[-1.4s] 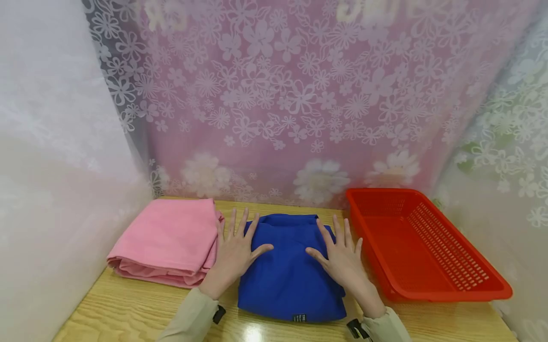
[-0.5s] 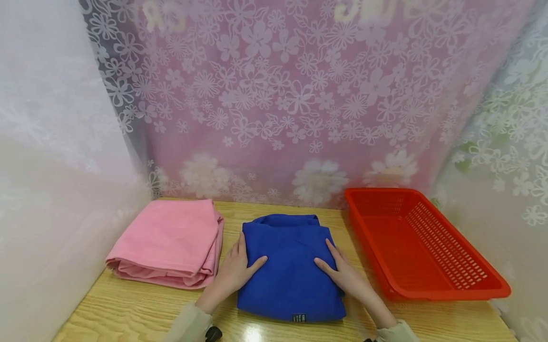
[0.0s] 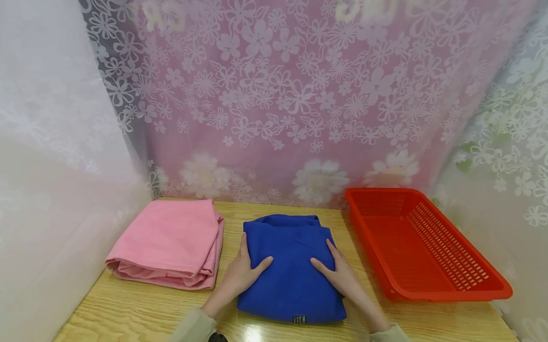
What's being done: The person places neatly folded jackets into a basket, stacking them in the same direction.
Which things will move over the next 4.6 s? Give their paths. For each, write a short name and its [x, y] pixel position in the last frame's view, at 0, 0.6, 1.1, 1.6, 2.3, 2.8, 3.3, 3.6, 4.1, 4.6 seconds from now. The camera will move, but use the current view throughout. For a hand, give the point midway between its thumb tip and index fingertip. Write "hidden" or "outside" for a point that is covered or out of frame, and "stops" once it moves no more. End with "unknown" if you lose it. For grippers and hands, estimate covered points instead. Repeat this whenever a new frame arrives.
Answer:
folded blue jacket: [291, 267] [292, 266] [294, 257] [321, 244] [421, 227] [436, 233] [426, 244] [425, 247] [416, 246] [414, 252]
left hand: [263, 244] [270, 239] [275, 228] [300, 211] [382, 197] [404, 219] [398, 229] [406, 234] [403, 249] unknown
right hand: [326, 248] [322, 243] [322, 235] [351, 221] [445, 197] [452, 204] [440, 223] [440, 227] [426, 251] [427, 259]

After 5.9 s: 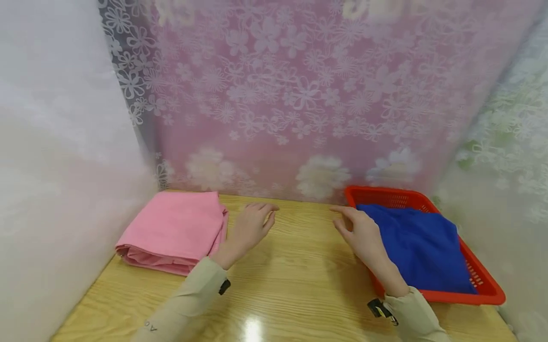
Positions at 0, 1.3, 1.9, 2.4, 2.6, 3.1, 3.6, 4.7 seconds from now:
folded pink jacket: [176, 229] [178, 231] [181, 232] [188, 233] [192, 234] [203, 235] [215, 237] [243, 242]
left hand: [283, 211] [157, 210] [160, 212] [167, 214] [171, 215] [181, 216] [192, 219] [219, 221]
right hand: [336, 214] [211, 237] [214, 240] [220, 243] [224, 244] [235, 247] [248, 249] [275, 255]

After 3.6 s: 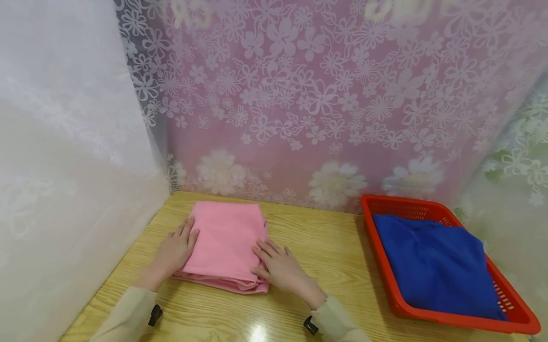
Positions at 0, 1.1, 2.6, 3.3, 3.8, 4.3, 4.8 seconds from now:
folded pink jacket: [224, 243] [253, 250] [282, 260] [280, 259] [283, 257] [296, 244] [347, 237]
left hand: [201, 223] [229, 226] [257, 235] [252, 236] [264, 236] [278, 223] [320, 211]
right hand: [258, 257] [286, 265] [319, 273] [323, 254] [319, 250] [332, 239] [381, 231]

